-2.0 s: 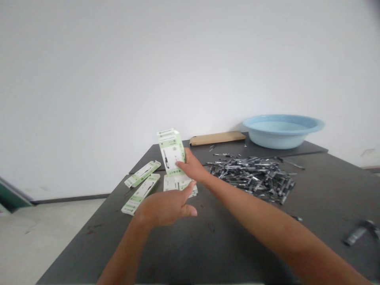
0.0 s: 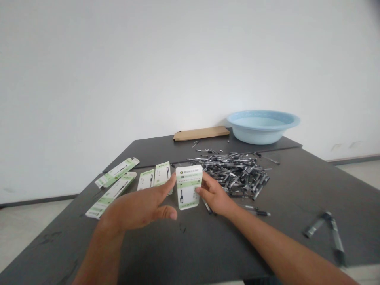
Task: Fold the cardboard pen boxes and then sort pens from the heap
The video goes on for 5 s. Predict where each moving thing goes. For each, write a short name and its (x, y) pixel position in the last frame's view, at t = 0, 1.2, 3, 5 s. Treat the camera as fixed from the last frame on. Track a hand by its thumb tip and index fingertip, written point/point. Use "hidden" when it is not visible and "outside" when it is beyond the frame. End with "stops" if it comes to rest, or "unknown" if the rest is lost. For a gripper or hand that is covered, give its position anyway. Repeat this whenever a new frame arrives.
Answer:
green and white cardboard pen box: (189, 188) (196, 183) (193, 197) (198, 200)
left hand: (178, 213)/(174, 174) (175, 218)/(179, 175) (182, 214)/(183, 178) unknown
right hand: (195, 190)/(190, 175) (194, 189)/(192, 173) (201, 189)/(199, 175) (206, 176)/(207, 173)

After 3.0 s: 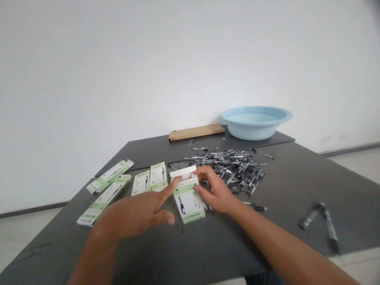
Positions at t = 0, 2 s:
right hand: (197, 188)/(194, 174) (201, 175)/(202, 172)

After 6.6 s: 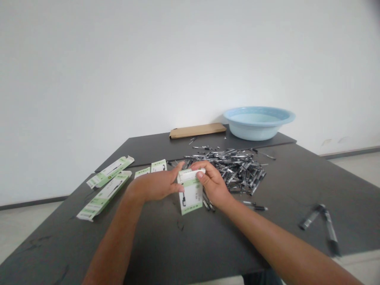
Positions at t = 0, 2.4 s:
left hand: (182, 187)/(181, 162) (188, 193)/(190, 180)

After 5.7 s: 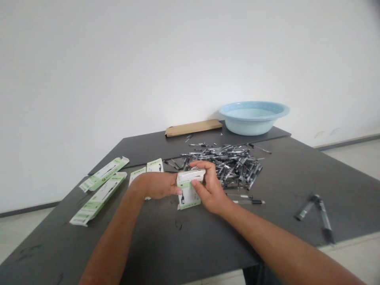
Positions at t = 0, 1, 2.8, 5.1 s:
green and white cardboard pen box: (189, 190) (188, 191) (198, 182) (186, 185)
right hand: (195, 182)/(196, 167) (194, 181)/(190, 169) (203, 160)/(203, 161) (191, 185)/(192, 172)

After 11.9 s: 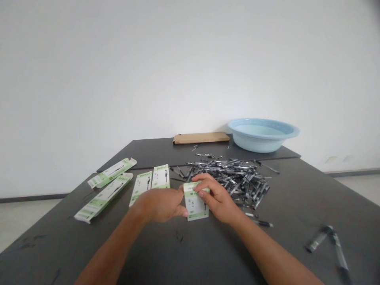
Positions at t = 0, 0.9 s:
green and white cardboard pen box: (196, 201) (200, 184)
left hand: (183, 214)/(181, 205) (163, 229)/(169, 198)
right hand: (200, 192)/(194, 192) (203, 182)/(202, 172)

